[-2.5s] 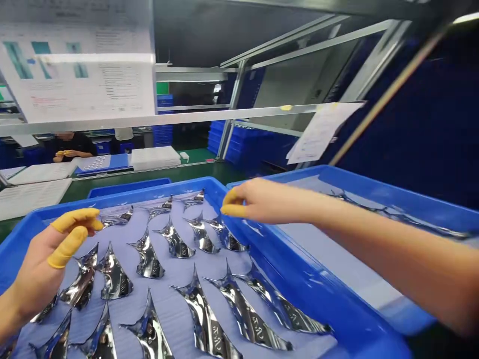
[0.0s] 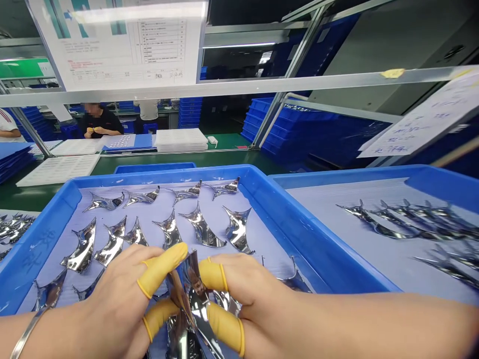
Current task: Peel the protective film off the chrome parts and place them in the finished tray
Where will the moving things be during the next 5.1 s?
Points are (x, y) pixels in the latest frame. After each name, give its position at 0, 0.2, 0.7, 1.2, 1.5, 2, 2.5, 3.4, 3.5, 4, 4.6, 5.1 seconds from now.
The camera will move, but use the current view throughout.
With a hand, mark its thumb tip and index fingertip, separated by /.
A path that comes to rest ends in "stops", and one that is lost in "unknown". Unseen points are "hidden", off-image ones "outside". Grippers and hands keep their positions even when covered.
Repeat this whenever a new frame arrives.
curved chrome part: (192, 299) (193, 311) (192, 300) (183, 280) (189, 289) (189, 286) (186, 279) (188, 275) (186, 274) (185, 279) (183, 284) (194, 275)
left hand: (165, 294)/(183, 259) (159, 284)/(181, 260) (170, 298)/(184, 257) (186, 317)/(188, 259) (181, 326)/(187, 254) (179, 312)/(178, 245) (173, 303)/(176, 240) (181, 320)/(186, 246) (179, 324)/(186, 248) unknown
right hand: (195, 312)/(187, 298) (203, 309)/(187, 305) (203, 307)/(196, 309) (198, 303)/(192, 309) (205, 289)/(204, 295) (211, 309)/(207, 303) (210, 292)/(208, 292) (215, 279)/(202, 287) (214, 300)/(204, 303) (201, 323)/(199, 326) (197, 317)/(210, 331) (201, 273)/(206, 277)

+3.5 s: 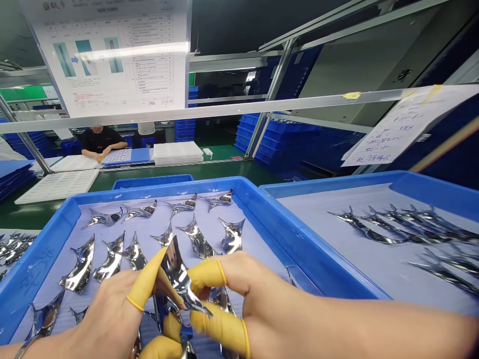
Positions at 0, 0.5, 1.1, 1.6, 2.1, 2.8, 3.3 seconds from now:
curved chrome part: (175, 282) (177, 290) (176, 295) (189, 288) (180, 287) (177, 285) (186, 290)
right hand: (200, 307)/(193, 310) (191, 331)/(190, 336) (186, 325)/(200, 339) (188, 281)/(195, 286) (181, 263)/(187, 274) (178, 266)/(188, 273) (189, 276)/(197, 283)

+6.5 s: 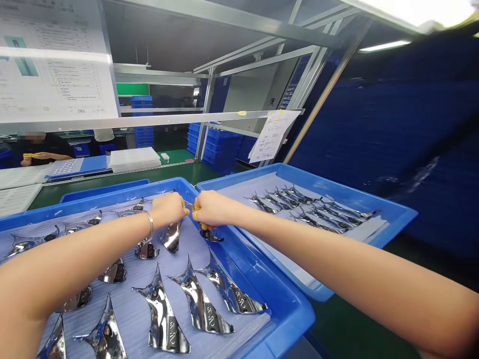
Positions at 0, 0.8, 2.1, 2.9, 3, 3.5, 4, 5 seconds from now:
curved chrome part: (208, 231) hidden (190, 224) stops
curved chrome part: (172, 233) (118, 257) (92, 303) (95, 320) (96, 317) (95, 284) (95, 281) (97, 295)
left hand: (186, 211)/(176, 211) (99, 207)/(104, 220) (71, 321)/(83, 268) (66, 303)/(79, 285) (67, 302)/(80, 281) (68, 343)/(80, 280) outside/(75, 306) unknown
right hand: (199, 219)/(203, 225) (142, 235)/(142, 234) (89, 319)/(88, 326) (92, 315)/(103, 314) (91, 313)/(99, 313) (85, 284)/(89, 292) (85, 266)/(97, 276) (79, 275)/(96, 277)

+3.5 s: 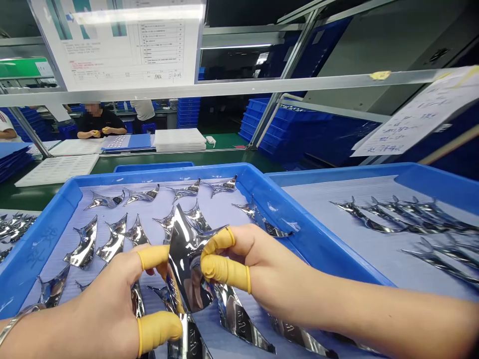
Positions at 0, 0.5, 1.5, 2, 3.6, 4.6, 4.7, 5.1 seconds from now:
curved chrome part: (189, 264) (189, 262) (190, 276) (190, 270) (183, 278) (196, 275) (226, 232) (262, 225)
curved chrome part: (198, 217) (198, 217) (198, 217) (198, 217) (198, 217) (198, 217) (199, 219) (206, 225)
left hand: (169, 314)/(176, 256) (164, 329)/(173, 281) unknown
right hand: (198, 268)/(195, 275) (197, 249)/(199, 259) (182, 253)/(185, 256) (202, 256)/(202, 259) (194, 277)/(191, 277) (204, 251)/(213, 260) (225, 223)/(232, 231) (246, 214)/(256, 215)

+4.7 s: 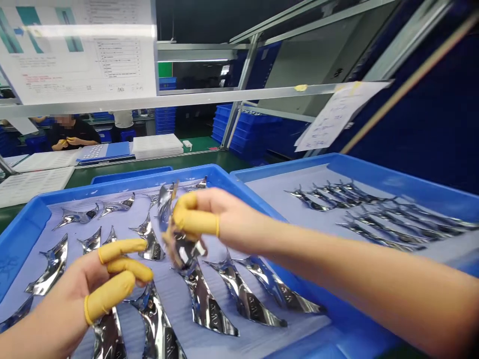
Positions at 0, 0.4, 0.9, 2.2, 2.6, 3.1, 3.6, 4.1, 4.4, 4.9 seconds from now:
curved chrome part: (180, 231) (224, 220) (219, 221) (185, 214) stops
curved chrome part: (169, 220) (180, 227) (177, 208) (135, 288) (143, 292) (146, 292) (143, 271) (145, 263) (145, 259) (142, 268)
left hand: (131, 274)/(140, 250) (172, 211)/(165, 209) (183, 181)/(176, 186) (117, 252)/(135, 244) (115, 279)/(140, 266) (115, 301)/(133, 260) (109, 268)/(128, 240) (120, 271)/(139, 240) (125, 276)/(146, 249) (116, 288)/(143, 261)
right hand: (177, 223)/(184, 229) (210, 211)/(218, 212) (209, 205)/(224, 212) (158, 304)/(155, 315) (154, 284)/(150, 290) (160, 269)/(165, 271) (147, 273)/(152, 284) (148, 261)/(153, 267) (150, 252)/(153, 262) (141, 245)/(151, 255)

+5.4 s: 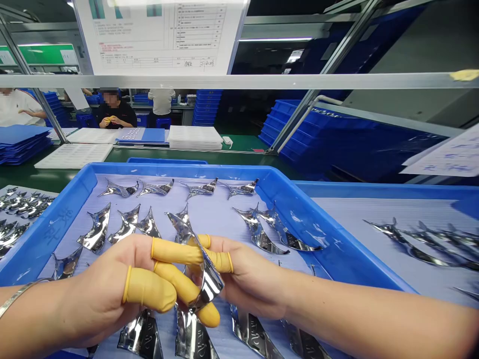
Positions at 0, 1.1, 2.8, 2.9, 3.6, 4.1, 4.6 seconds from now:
curved chrome part: (205, 272) (195, 266) (205, 279) (205, 275) (231, 282) (256, 232) (248, 231)
curved chrome part: (181, 225) (181, 225) (181, 225) (181, 225) (187, 231) (191, 234) (193, 217)
left hand: (177, 307)/(224, 285) (189, 258)/(187, 291) (192, 287)/(192, 291) (190, 278)/(189, 279) (211, 288)/(201, 274) (194, 207)/(183, 204) (206, 191)/(194, 195)
right hand: (193, 262)/(194, 261) (204, 248)/(203, 256) (224, 274)/(216, 275) (222, 263)/(219, 270) (244, 259)/(254, 273) (240, 214)/(251, 218) (240, 212)/(254, 223)

